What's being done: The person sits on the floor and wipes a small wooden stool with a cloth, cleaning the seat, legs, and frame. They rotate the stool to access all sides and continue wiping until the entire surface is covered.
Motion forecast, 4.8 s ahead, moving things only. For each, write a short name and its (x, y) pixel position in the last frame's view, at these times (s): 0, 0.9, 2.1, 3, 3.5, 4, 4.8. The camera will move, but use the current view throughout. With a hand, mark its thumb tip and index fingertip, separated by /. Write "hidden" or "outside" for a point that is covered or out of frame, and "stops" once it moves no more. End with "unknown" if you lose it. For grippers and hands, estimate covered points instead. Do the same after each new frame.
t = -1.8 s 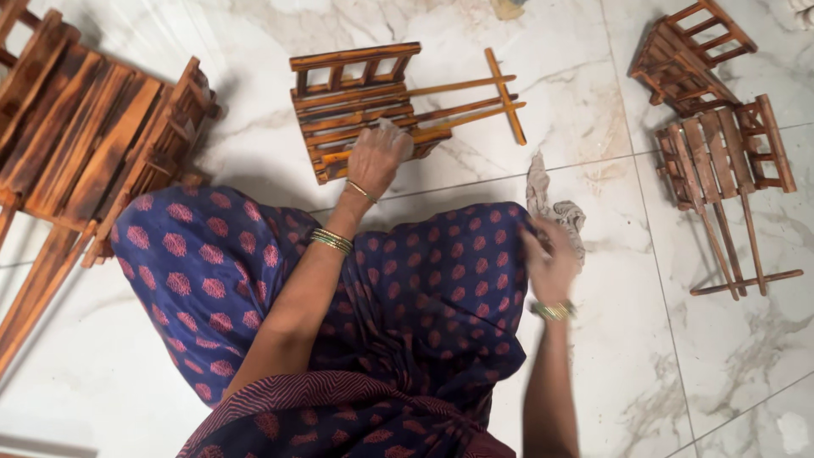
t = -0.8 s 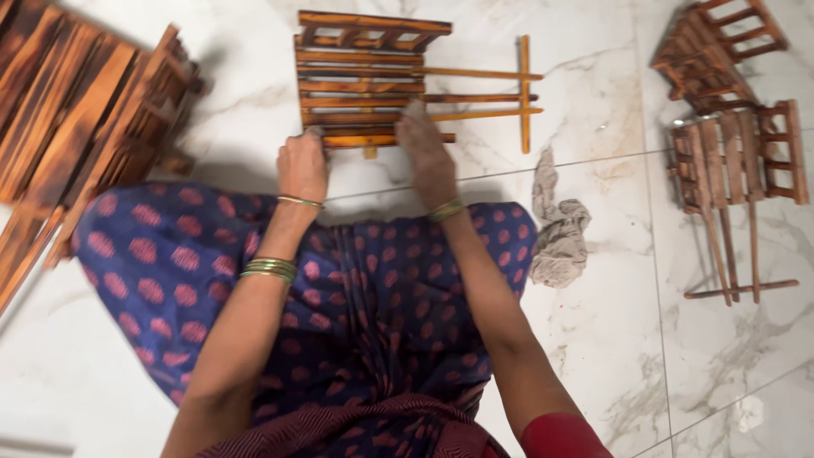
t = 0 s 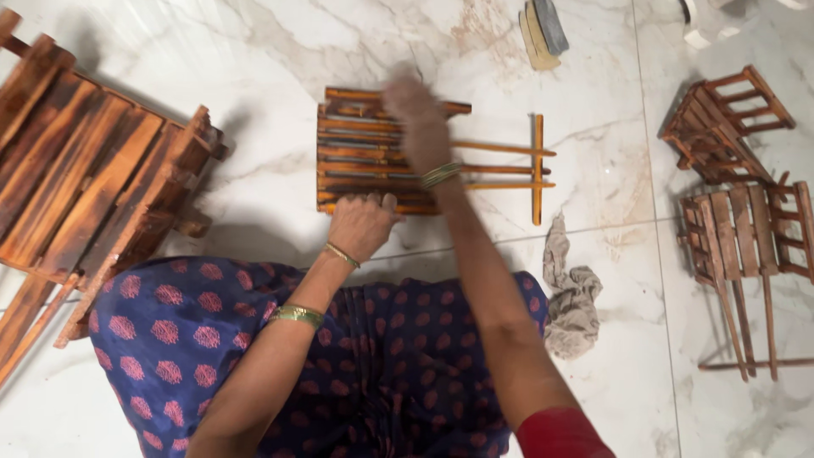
grey wiping cloth: (404, 81) (534, 152) (473, 180) (508, 179) (527, 171) (518, 172) (529, 134)
left hand: (404, 217)/(382, 211) (402, 227)/(371, 218) (402, 226)/(371, 215) (399, 230)/(368, 221) (391, 231)/(361, 219) (390, 229)/(360, 218) (392, 235)/(364, 225)
right hand: (420, 120)/(393, 92) (520, 170)/(518, 138) (475, 197)/(472, 192) (494, 173)/(503, 171) (526, 173)/(532, 160) (526, 162)/(531, 164) (543, 140)/(547, 132)

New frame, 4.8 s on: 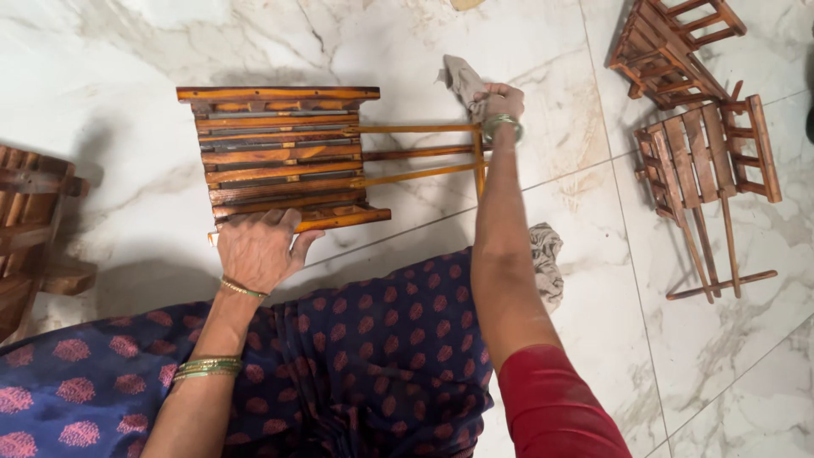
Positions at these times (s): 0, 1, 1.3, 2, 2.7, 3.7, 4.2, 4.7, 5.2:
small glossy wooden cart-shaped stool: (286, 159) (286, 153) (289, 147) (286, 147) (290, 146) (297, 134) (319, 165) (302, 171) (303, 169)
grey wiping cloth: (466, 84) (491, 128) (483, 149) (321, 108) (324, 131) (258, 180) (433, 148) (360, 161) (309, 188)
left hand: (323, 232)/(289, 227) (329, 225)/(294, 220) (334, 218)/(300, 216) (313, 211)/(298, 205) (317, 206)/(250, 175) (272, 199)/(267, 198) (285, 183)/(266, 193) (241, 178)/(258, 181) (241, 183)/(255, 185)
right hand: (482, 88)/(485, 78) (496, 142)/(499, 130) (478, 153)/(483, 148) (285, 119)/(285, 117) (317, 160)/(314, 145) (278, 213)/(261, 191) (457, 188)/(456, 140) (366, 197)/(344, 180) (326, 234)/(308, 210)

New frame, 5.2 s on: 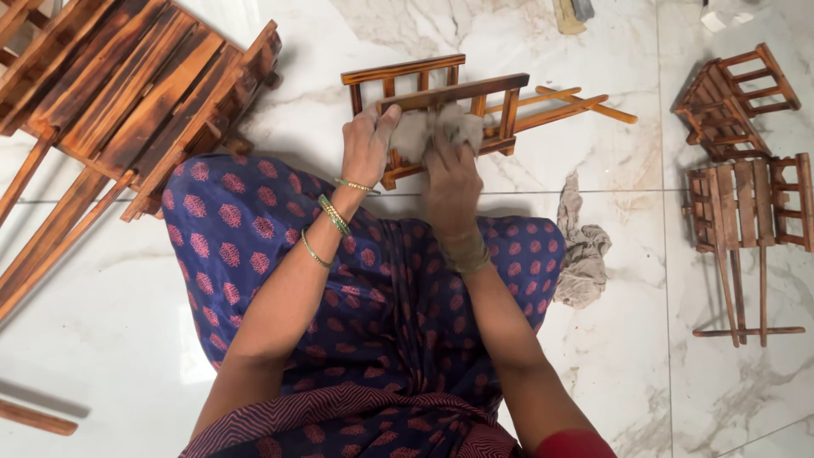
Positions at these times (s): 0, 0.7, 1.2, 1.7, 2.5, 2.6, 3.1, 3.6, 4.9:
small glossy wooden cart-shaped stool: (439, 112) (445, 117) (437, 116) (420, 89) (419, 90) (418, 90) (405, 85) (385, 90) (402, 91)
grey wiping cloth: (436, 130) (448, 149) (485, 134) (448, 85) (413, 143) (406, 164) (386, 138) (425, 122) (426, 73)
left hand: (394, 109)/(394, 118) (400, 108)/(401, 130) (381, 98)/(385, 122) (396, 123)/(379, 129) (395, 102)/(378, 124) (397, 100)/(378, 121) (363, 87)/(354, 114) (340, 80)/(336, 124) (374, 88)/(355, 103)
right hand: (436, 171)/(430, 147) (466, 177)/(458, 163) (520, 145)/(510, 119) (464, 111)/(460, 93) (407, 167)/(408, 150) (405, 182)/(405, 169) (387, 176)/(384, 164) (424, 134)/(431, 105) (436, 119)/(439, 105)

